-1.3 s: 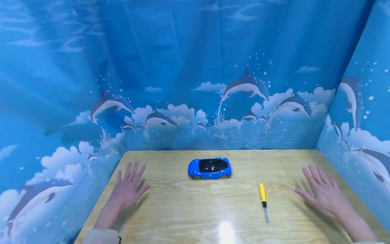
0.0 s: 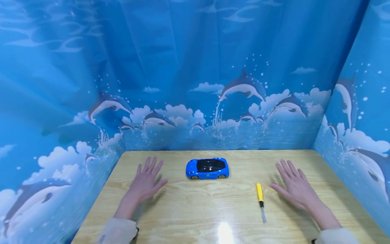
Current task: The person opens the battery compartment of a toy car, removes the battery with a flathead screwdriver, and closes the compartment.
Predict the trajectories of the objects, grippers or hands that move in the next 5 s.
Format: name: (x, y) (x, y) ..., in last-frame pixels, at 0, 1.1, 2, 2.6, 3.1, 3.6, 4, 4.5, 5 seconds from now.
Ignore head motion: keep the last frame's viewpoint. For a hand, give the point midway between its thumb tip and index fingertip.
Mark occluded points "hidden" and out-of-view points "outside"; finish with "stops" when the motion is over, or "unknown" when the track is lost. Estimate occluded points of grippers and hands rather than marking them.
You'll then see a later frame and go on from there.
blue toy car: (207, 168) (207, 168) (207, 168) (208, 168) (208, 169) (208, 172) (209, 175) (209, 178) (210, 182)
left hand: (163, 171) (184, 169) (191, 166) (193, 167) (193, 168) (194, 171) (194, 174) (194, 177) (194, 181)
right hand: (274, 173) (243, 170) (228, 165) (224, 167) (224, 168) (225, 171) (225, 174) (226, 178) (227, 182)

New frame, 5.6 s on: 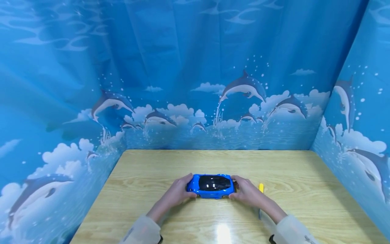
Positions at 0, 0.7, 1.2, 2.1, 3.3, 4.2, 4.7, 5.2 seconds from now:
blue toy car: (211, 186) (212, 192) (212, 196) (213, 201) (213, 201) (213, 199) (214, 196) (213, 188)
left hand: (194, 184) (195, 190) (195, 195) (194, 201) (195, 200) (196, 197) (196, 192) (195, 183)
right hand: (229, 187) (231, 192) (231, 197) (232, 203) (232, 202) (233, 200) (235, 196) (236, 189)

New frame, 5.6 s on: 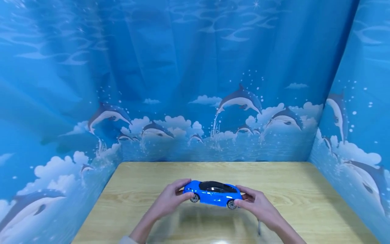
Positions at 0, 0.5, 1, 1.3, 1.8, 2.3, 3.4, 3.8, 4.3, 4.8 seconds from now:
blue toy car: (213, 194) (213, 186) stops
left hand: (192, 186) (192, 178) (191, 178) (192, 178) (191, 178) (192, 181) (190, 180) stops
right hand: (235, 193) (237, 184) stops

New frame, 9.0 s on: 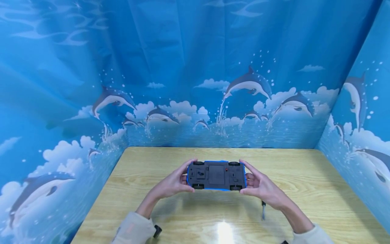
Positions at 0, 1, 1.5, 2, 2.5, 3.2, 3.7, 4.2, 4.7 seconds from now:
blue toy car: (216, 176) (216, 179) (218, 182) (218, 182) (219, 179) (220, 182) (220, 183) stops
black battery cover: (216, 175) (216, 178) (217, 180) (218, 181) (219, 178) (220, 181) (220, 184) stops
left hand: (195, 175) (197, 178) (198, 182) (200, 182) stops
right hand: (241, 175) (241, 179) (242, 181) (243, 183) (244, 174) (224, 172) (214, 176) (213, 178) (212, 180)

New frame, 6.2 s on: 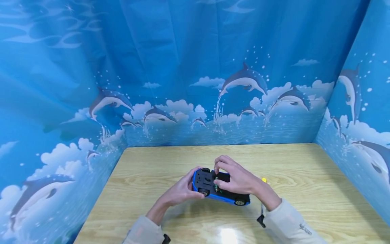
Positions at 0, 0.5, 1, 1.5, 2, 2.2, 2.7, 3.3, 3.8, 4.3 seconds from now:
blue toy car: (221, 186) (222, 187) (220, 183) (218, 180) (217, 180) (217, 179) (213, 176) (210, 174) stops
black battery cover: (223, 178) (223, 181) (224, 177) (223, 175) (224, 173) (226, 171) (235, 165) (261, 159) (276, 151) (279, 154)
left hand: (205, 182) (205, 182) (203, 179) (202, 178) (201, 177) (200, 177) (195, 175) (191, 173) stops
right hand: (215, 179) (213, 184) (213, 178) (216, 175) (218, 174) (221, 170) (233, 165) (259, 157) (273, 150) (277, 150)

